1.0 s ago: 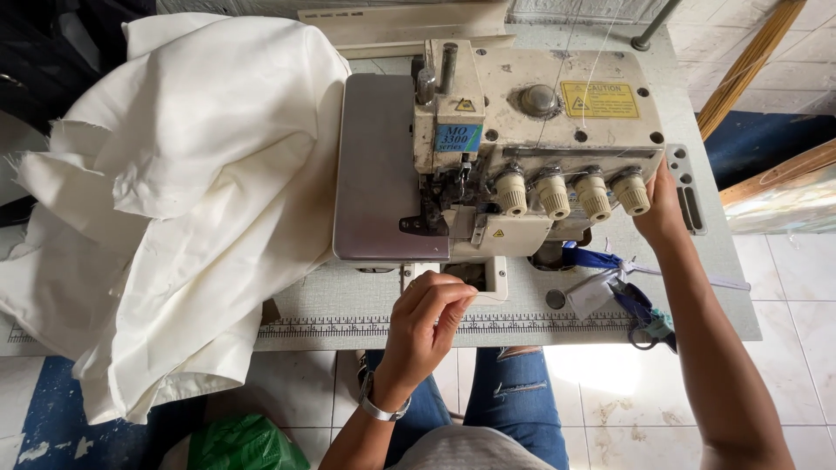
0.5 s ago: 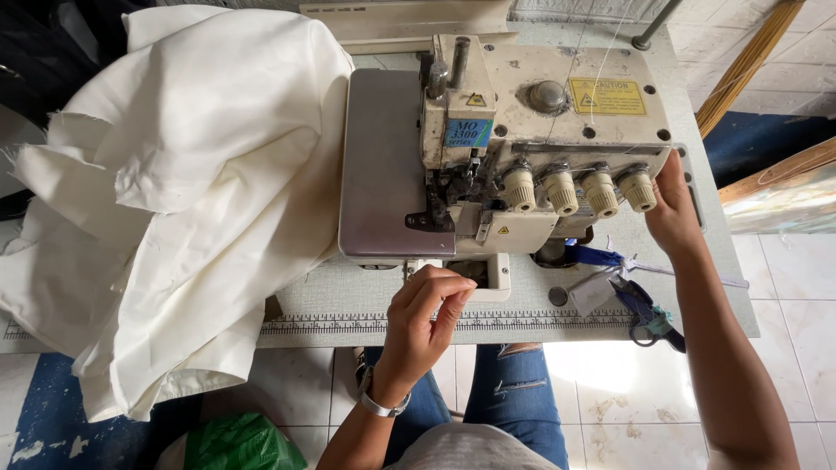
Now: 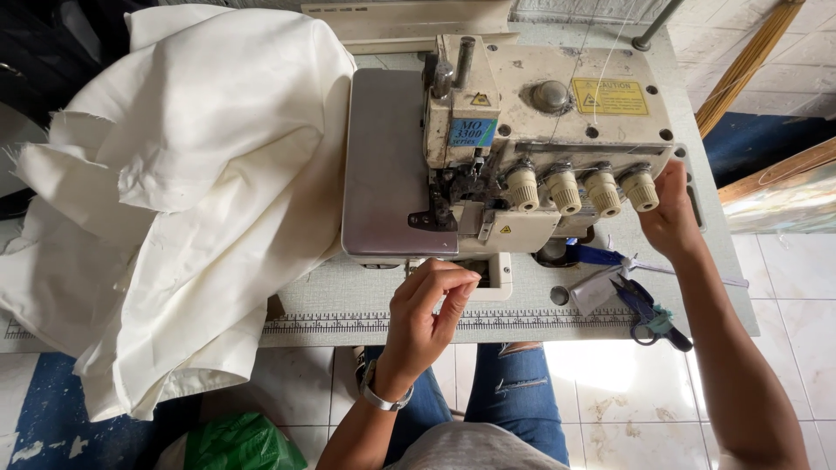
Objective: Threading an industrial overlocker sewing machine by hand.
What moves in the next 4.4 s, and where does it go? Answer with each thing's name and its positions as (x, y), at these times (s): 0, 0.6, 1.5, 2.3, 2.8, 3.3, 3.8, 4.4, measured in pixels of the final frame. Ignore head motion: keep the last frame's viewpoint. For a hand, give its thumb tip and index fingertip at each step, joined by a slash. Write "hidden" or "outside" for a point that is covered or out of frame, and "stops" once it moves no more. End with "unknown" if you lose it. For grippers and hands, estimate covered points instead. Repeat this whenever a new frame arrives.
thin white sewing thread: (477, 274) (476, 263) (459, 232) (437, 250) (403, 290) (409, 306) (438, 198) (436, 192)
left hand: (470, 284)/(475, 278) (466, 276)/(473, 271) (448, 244)/(458, 243) (428, 265)/(435, 258) (380, 287)/(397, 291) (386, 295)/(405, 303) (372, 221)/(382, 220) (397, 212)/(400, 207)
right hand: (637, 189)/(640, 169) (637, 197)/(656, 166) (681, 257)/(674, 263) (509, 292)/(497, 288) (414, 300)/(420, 290) (422, 312)/(418, 301) (495, 176)/(497, 180) (474, 167)/(474, 160)

